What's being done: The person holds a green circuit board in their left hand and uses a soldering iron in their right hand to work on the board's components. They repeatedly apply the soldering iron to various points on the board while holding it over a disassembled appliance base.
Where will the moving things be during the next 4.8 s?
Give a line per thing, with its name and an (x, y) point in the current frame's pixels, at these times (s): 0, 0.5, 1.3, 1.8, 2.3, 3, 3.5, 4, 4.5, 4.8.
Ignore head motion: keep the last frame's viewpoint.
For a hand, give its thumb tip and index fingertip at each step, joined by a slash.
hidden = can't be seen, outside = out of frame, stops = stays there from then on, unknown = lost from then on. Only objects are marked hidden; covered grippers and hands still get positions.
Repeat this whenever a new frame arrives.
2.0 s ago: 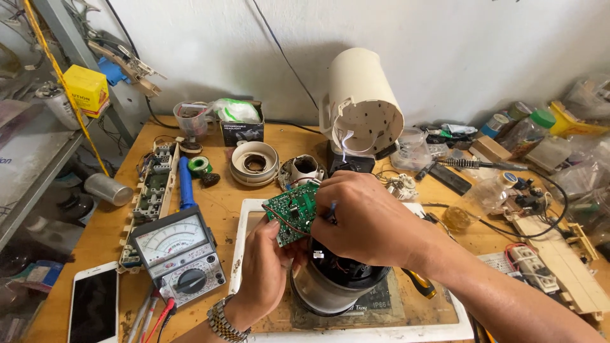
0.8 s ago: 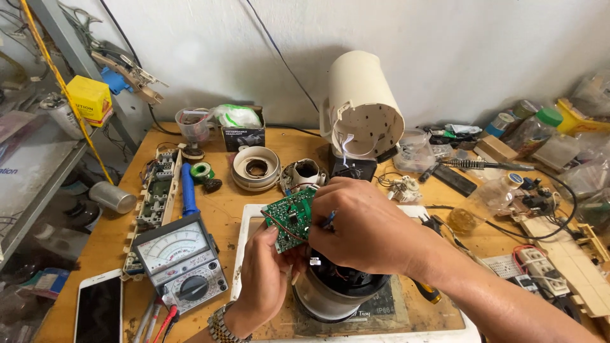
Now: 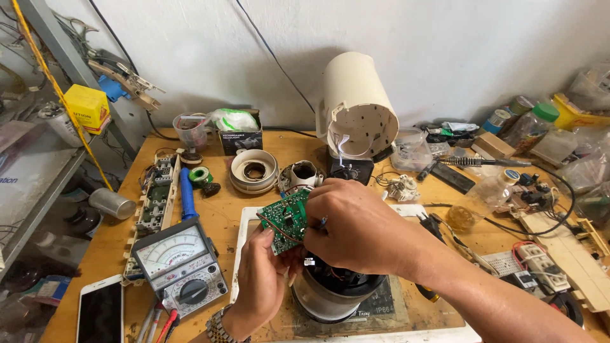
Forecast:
green circuit board: (287, 221) (287, 220) (293, 219) (293, 210) (298, 212) (287, 215) (289, 218) (287, 216) (285, 216) (279, 216)
thin blue-handled tool: (321, 223) (321, 220) hidden hidden (398, 328) (399, 320) (399, 320) (383, 312) (379, 308) (383, 307)
left hand: (271, 234)/(284, 244) (271, 233)/(286, 243) (268, 228)/(295, 210) (268, 218)/(289, 199) (275, 221)/(286, 227) (261, 226)/(274, 212) (264, 231)/(270, 243) (261, 226)/(276, 218) (256, 226)/(270, 211) (253, 229)/(260, 233)

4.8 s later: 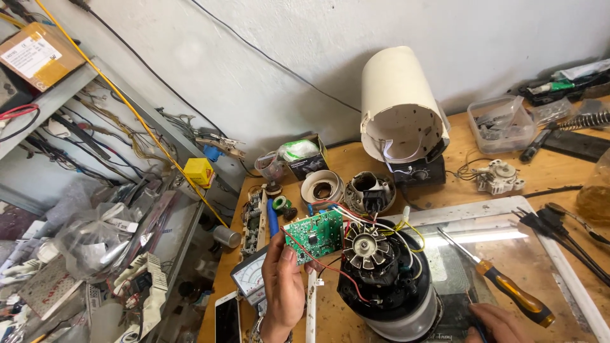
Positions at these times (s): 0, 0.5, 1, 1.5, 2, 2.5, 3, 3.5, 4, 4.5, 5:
thin blue-handled tool: (479, 324) (480, 325) (490, 318) (393, 256) (347, 232) (341, 234) (337, 238) (340, 235) (336, 238) stops
left hand: (290, 251)/(299, 253) (291, 251)/(303, 248) (291, 251)/(310, 235) (290, 251)/(310, 242) stops
right hand: (471, 328)/(471, 305) (471, 328)/(467, 304) (480, 323)/(480, 303) (357, 263)/(343, 240) (316, 233)/(319, 231) (313, 231)/(317, 226) (305, 238)/(309, 232) (315, 229)/(317, 225) (307, 235)/(310, 234) (301, 242)/(303, 240) (302, 240)/(302, 238)

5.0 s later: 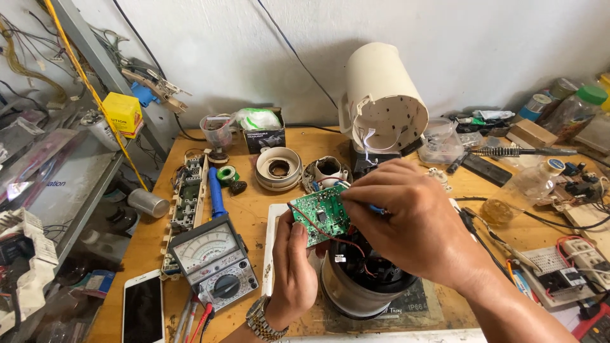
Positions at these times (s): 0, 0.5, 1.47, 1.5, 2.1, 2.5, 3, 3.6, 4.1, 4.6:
green circuit board: (320, 215) (320, 214) (288, 213) (287, 210) (314, 202) (322, 208) stops
thin blue-handled tool: (376, 209) (384, 202) hidden hidden hidden (425, 282) stops
worn toothbrush: (504, 246) (504, 246) (504, 246) (504, 246) (514, 211) (527, 169) (382, 167) (371, 141) (352, 193) (352, 195)
left hand: (295, 226)/(315, 212) (295, 225)/(315, 215) (271, 238)/(286, 229) (270, 239)/(288, 233) (288, 223)/(307, 213) (294, 232)/(299, 206) (295, 228)/(315, 213) (293, 230)/(299, 210) (291, 230)/(300, 202) (294, 230)/(306, 201)
right hand: (342, 203)/(339, 202) (349, 201)/(347, 201) (415, 289)/(413, 258) (412, 293)/(412, 258) (508, 243)/(506, 247) (570, 182)/(561, 157) (411, 146)/(407, 153) (405, 120)/(401, 119) (365, 182)/(358, 167) (362, 187)/(357, 179)

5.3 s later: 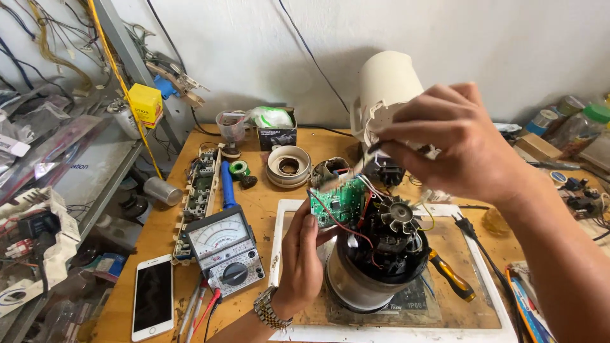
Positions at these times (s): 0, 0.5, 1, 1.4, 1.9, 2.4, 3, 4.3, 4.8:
green circuit board: (336, 204) (330, 201) (321, 204) (315, 209) (314, 205) (311, 205) (318, 207) (326, 198) (302, 202)
worn toothbrush: (367, 158) (383, 173) (401, 151) (419, 152) (397, 167) (399, 154) (479, 250) (463, 263) (471, 272)
left hand: (308, 219)/(320, 195) (303, 221)/(306, 201) (298, 224)/(310, 215) (293, 229)/(295, 209) (294, 228)/(294, 209) (292, 225)/(289, 206) (296, 228)/(302, 212) (299, 215)/(314, 227) (283, 223)/(295, 219)
right hand: (381, 150)/(375, 142) (390, 165)/(384, 153) (399, 135)/(405, 133) (419, 141)/(421, 137) (391, 159)/(410, 159) (396, 140)/(402, 141) (498, 268)/(502, 259) (479, 274)/(479, 268) (525, 290)/(525, 284)

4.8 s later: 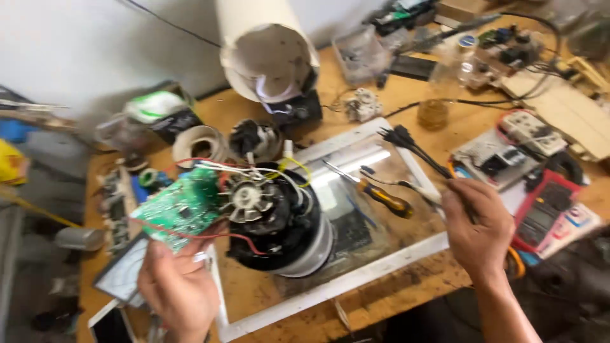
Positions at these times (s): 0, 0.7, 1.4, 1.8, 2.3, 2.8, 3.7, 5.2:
green circuit board: (178, 209) (190, 206) (188, 204) (188, 207) (187, 208) (189, 209) (199, 205) (204, 203)
thin blue-handled tool: (358, 221) (368, 235) (389, 262) (112, 235) (150, 201) (176, 195) (172, 199) (179, 182)
left hand: (158, 246)/(180, 230) (165, 237)/(192, 261) (166, 232)/(184, 257) (166, 232)/(196, 239) (164, 231)/(201, 203) (170, 230)/(207, 219) (180, 229)/(214, 220) (188, 230)/(211, 227)
right hand: (449, 192)/(449, 184) (357, 213)/(352, 214) (397, 228)/(381, 191) (121, 245)/(118, 224) (158, 213)/(175, 211) (180, 205)/(214, 198) (184, 209)/(215, 202) (193, 193)/(226, 189)

